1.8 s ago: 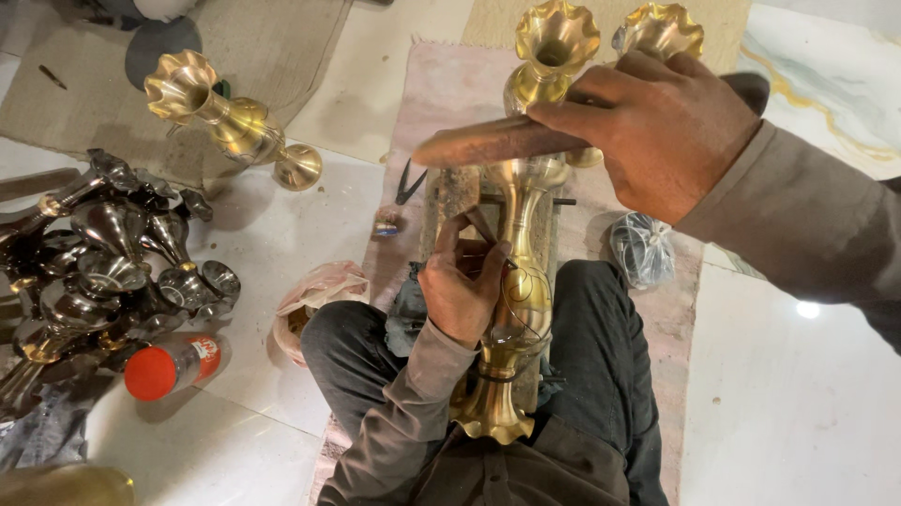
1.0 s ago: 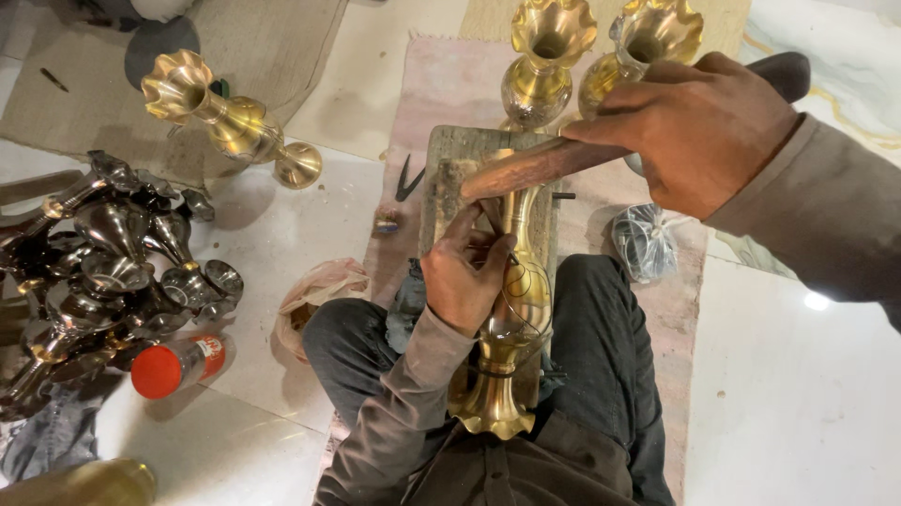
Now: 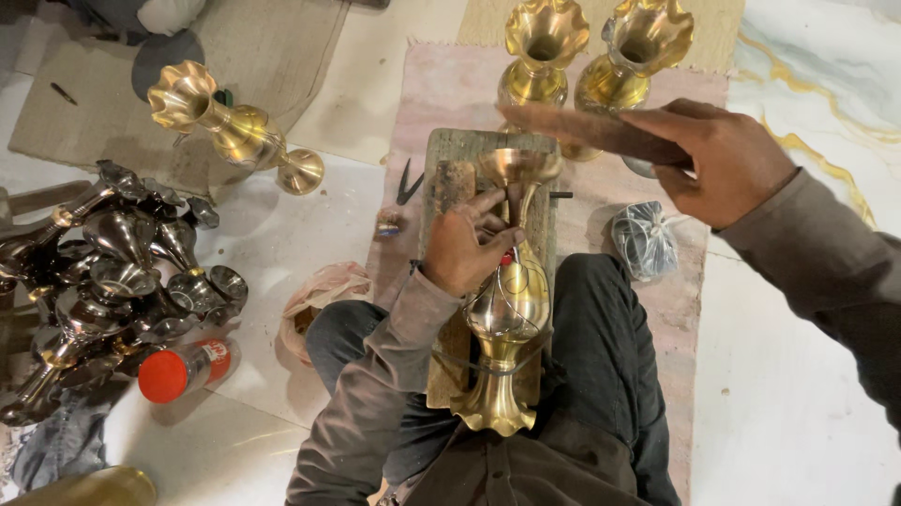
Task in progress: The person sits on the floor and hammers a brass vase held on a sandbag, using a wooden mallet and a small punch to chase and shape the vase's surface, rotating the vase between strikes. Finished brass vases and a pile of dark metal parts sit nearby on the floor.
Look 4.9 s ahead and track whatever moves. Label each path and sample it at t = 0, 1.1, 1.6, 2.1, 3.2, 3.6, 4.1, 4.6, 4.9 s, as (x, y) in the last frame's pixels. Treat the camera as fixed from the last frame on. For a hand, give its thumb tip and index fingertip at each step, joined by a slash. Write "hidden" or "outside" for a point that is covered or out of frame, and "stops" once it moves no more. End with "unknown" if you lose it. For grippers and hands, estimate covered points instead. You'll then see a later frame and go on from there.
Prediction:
long wooden mallet: (619, 136) (649, 207) (644, 227) (662, 238) (675, 258) (659, 262) (666, 246) (656, 199) (622, 218)
small metal punch: (514, 214) (544, 216) (554, 223) (556, 227) (559, 241) (557, 242) (547, 238) (535, 234) (528, 234)
left hand: (522, 236)/(505, 191) (534, 247)/(544, 199) (540, 253)/(557, 205) (539, 254)/(562, 212) (540, 265)/(571, 234) (537, 266)/(569, 235) (532, 266)/(559, 233) (526, 261)/(546, 222) (521, 260)/(535, 222)
right hand: (668, 165)/(632, 112) (664, 247)/(657, 202) (662, 265)/(658, 214) (659, 275)/(676, 230) (658, 296)/(687, 252) (665, 297)/(678, 250) (668, 283)/(683, 233) (656, 258)/(678, 197) (655, 250)/(627, 202)

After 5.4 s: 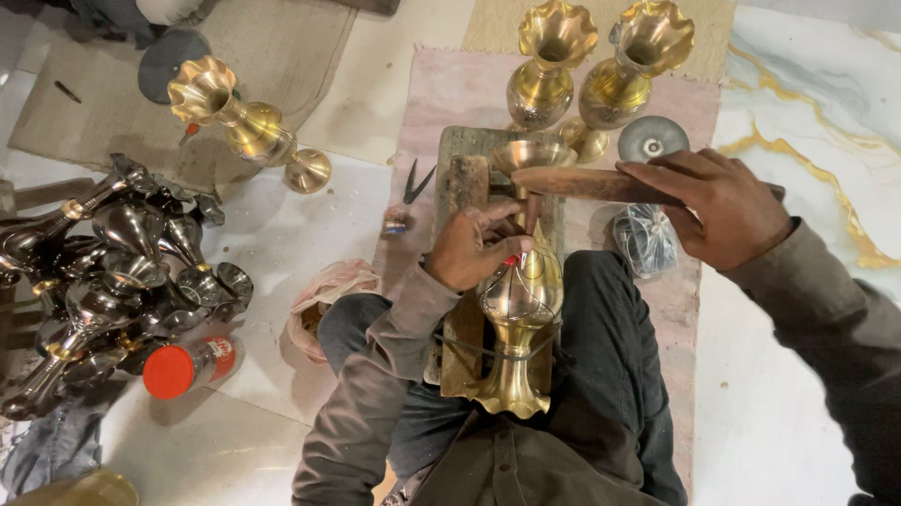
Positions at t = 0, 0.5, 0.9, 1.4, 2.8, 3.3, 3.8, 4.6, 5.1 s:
long wooden mallet: (641, 187) (635, 168) (604, 147) (619, 157) (546, 395) (545, 411) (532, 412) (627, 255) (653, 159)
small metal punch: (531, 221) (514, 226) (506, 233) (499, 241) (497, 340) (506, 340) (491, 327) (522, 198) (521, 196)
left hand: (531, 245)/(531, 206) (520, 245)/(506, 210) (515, 246)/(501, 213) (510, 257)/(491, 227) (494, 332)/(483, 320) (505, 331)/(490, 317) (488, 317)/(475, 305) (525, 224)/(515, 179) (527, 223)/(507, 177)
right hand: (666, 209)/(626, 167) (660, 183)/(603, 152) (635, 167)/(585, 120) (648, 177)/(571, 151) (542, 425)/(547, 381) (549, 420)/(549, 395) (548, 423)/(548, 393) (667, 288)/(638, 232) (691, 204)/(674, 148)

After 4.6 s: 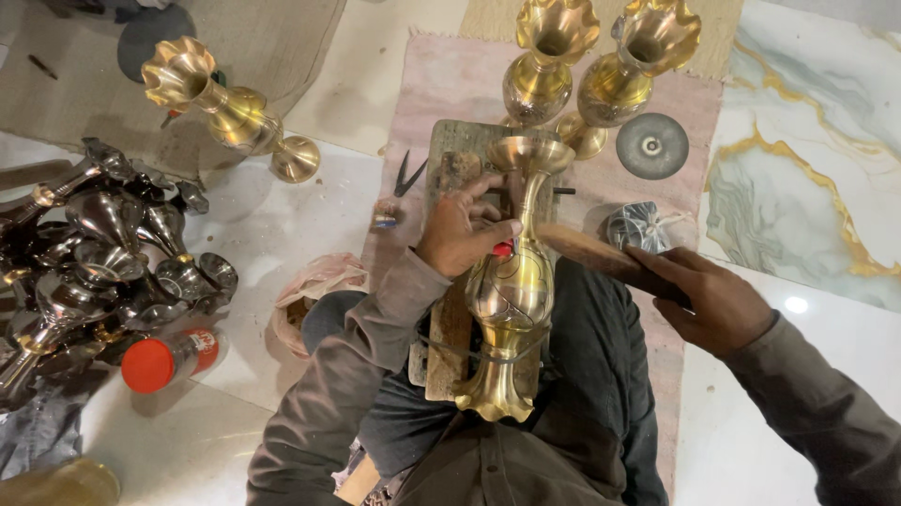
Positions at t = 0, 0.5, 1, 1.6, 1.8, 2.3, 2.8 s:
long wooden mallet: (619, 264) (650, 166) (606, 155) (607, 157) (611, 133) (610, 177) (616, 182)
small metal punch: (514, 201) (512, 199) (516, 198) (520, 200) (523, 199) (526, 203) (531, 207)
left hand: (515, 229)/(507, 180) (518, 228)/(499, 178) (519, 229)/(505, 178) (519, 230)/(506, 181) (520, 231)/(507, 179) (522, 235)/(520, 184) (526, 239)/(530, 184)
right hand: (659, 299)/(632, 241) (688, 215)/(673, 155) (650, 180)/(614, 127) (649, 181)/(622, 125) (644, 181)/(626, 119) (655, 207)/(624, 155) (657, 211)/(633, 156)

